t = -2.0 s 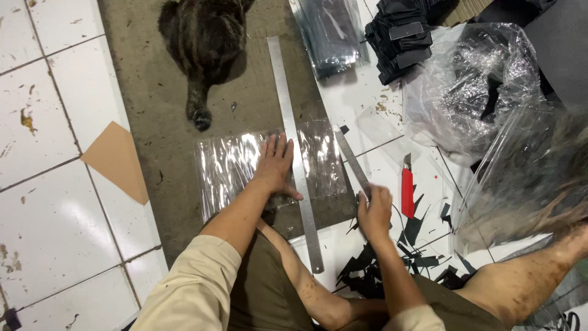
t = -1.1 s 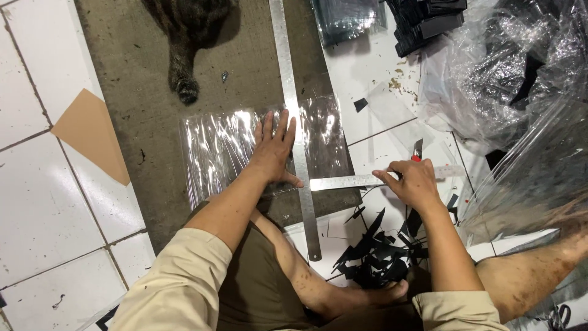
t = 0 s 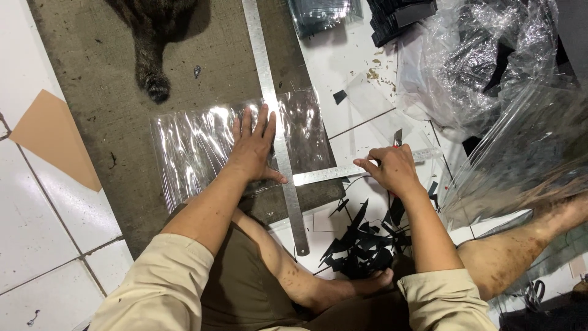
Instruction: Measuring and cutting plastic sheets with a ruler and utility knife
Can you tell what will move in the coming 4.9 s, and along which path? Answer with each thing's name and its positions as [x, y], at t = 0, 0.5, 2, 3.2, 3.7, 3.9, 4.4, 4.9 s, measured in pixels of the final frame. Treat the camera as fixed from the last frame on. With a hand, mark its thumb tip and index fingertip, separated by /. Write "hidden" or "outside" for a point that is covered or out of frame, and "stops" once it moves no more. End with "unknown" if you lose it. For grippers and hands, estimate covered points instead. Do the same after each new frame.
short steel ruler: [366, 167] [366, 166] [351, 90] stops
right hand: [355, 162]/[370, 166] [354, 162]/[369, 166] [340, 89]/[353, 93] stops

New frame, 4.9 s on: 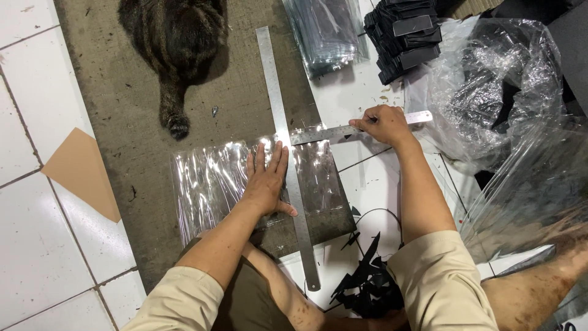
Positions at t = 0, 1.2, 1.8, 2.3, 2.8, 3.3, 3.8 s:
short steel ruler: [362, 128] [353, 199] [339, 201] stops
red utility knife: hidden [408, 198] [406, 193] [307, 156] [303, 162] [318, 234] [325, 225]
left hand: [296, 217]/[286, 150] [298, 214]/[287, 147] [293, 190]/[290, 150] [291, 183]/[288, 151] [292, 184]/[291, 151] [302, 211]/[292, 151] [301, 212]/[290, 153]
right hand: [352, 124]/[365, 129] [361, 198]/[369, 186] [397, 199]/[400, 193] [311, 165]/[308, 143] [308, 171]/[303, 150] [329, 255]/[322, 224] [332, 240]/[322, 212]

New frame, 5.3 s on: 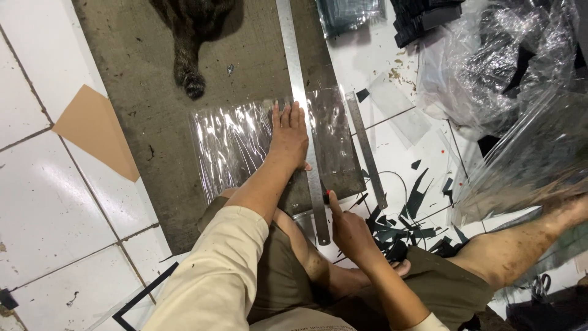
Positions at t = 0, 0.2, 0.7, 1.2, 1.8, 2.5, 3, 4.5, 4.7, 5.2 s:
red utility knife: [330, 200] [333, 190] [311, 104] [320, 170] [325, 117] [318, 148] [337, 140] [368, 159] [383, 149] outside
narrow clear plastic strip: hidden hidden hidden hidden hidden [326, 123] [326, 123] [334, 123] [337, 122] outside
left hand: [309, 171]/[300, 110] [308, 171]/[297, 111] [305, 161]/[299, 109] [303, 161]/[299, 108] [305, 170]/[296, 108] [301, 155]/[295, 104] [303, 165]/[294, 103] [306, 159]/[296, 96] [304, 158]/[295, 95] [311, 163]/[302, 99]
right hand: [338, 220]/[334, 191] [347, 213]/[331, 185] [317, 118]/[312, 101] [324, 185]/[318, 160] [326, 134]/[323, 109] [320, 168]/[314, 146] [338, 155]/[333, 128] [349, 159]/[350, 159] [357, 153]/[356, 147] outside

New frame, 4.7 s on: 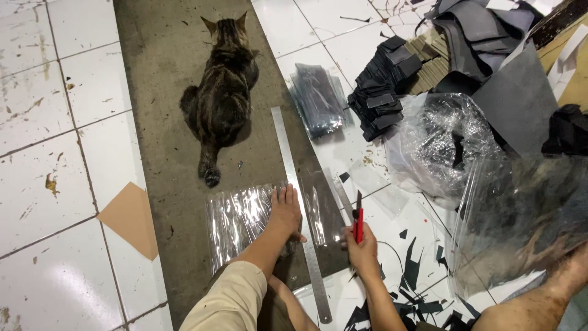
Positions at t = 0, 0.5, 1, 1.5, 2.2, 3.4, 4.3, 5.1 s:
short steel ruler: [352, 215] [352, 215] [352, 215] [352, 215] [352, 215] [352, 215] [342, 223] [358, 228]
long steel ruler: [300, 210] [300, 210] [300, 210] [300, 210] [300, 210] [292, 211] [287, 204] [287, 204]
red utility knife: [358, 221] [389, 107] [355, 86] [370, 152] [380, 241] stops
clear plastic sheet: [257, 226] [257, 226] [257, 226] [257, 226] [258, 212] [283, 210] [280, 205] [280, 205]
narrow clear plastic strip: [324, 206] [334, 91] [315, 117] stops
left hand: [303, 242]/[292, 189] [308, 244]/[296, 191] [306, 243]/[294, 190] [305, 242]/[294, 190] [234, 219]/[218, 221] [295, 244]/[286, 191] [297, 251]/[294, 198] [297, 252]/[289, 196]
right hand: [347, 233]/[346, 228] [363, 117]/[373, 116] [345, 104]/[349, 102] [363, 160]/[369, 160] [351, 256]/[359, 245] [308, 296]/[313, 269] [345, 243]/[353, 233] [351, 231]/[363, 232]

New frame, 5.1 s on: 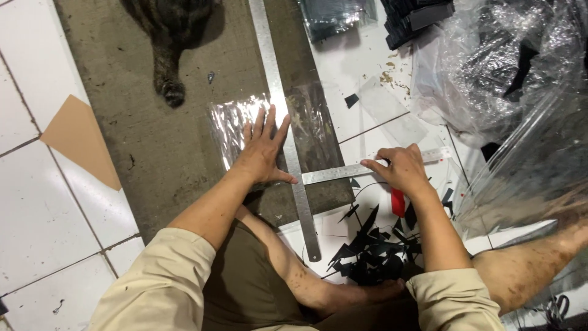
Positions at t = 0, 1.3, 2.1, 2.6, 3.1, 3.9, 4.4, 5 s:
short steel ruler: [375, 166] [377, 164] [375, 163] [364, 87] [361, 83] stops
right hand: [363, 163]/[377, 163] [359, 162]/[375, 163] [361, 163]/[375, 163] [353, 89]/[365, 93] [346, 86]/[360, 92] stops

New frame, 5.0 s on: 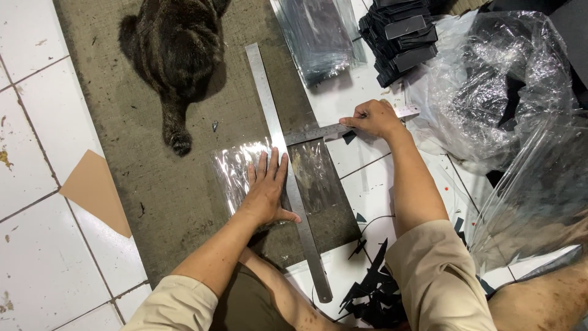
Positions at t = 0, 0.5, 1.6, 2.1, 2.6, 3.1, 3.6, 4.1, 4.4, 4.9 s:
short steel ruler: [353, 125] [353, 126] [374, 203] [370, 200] [370, 201] [370, 200] [371, 199] [371, 199] [383, 201] [381, 206]
right hand: [342, 122]/[356, 126] [341, 122]/[356, 127] [364, 202]/[379, 201] [356, 200]/[371, 199] [362, 198]/[377, 201] [361, 196]/[376, 199] [361, 196]/[375, 198] [361, 197]/[375, 199] [377, 196]/[391, 200] [387, 228]/[392, 218]

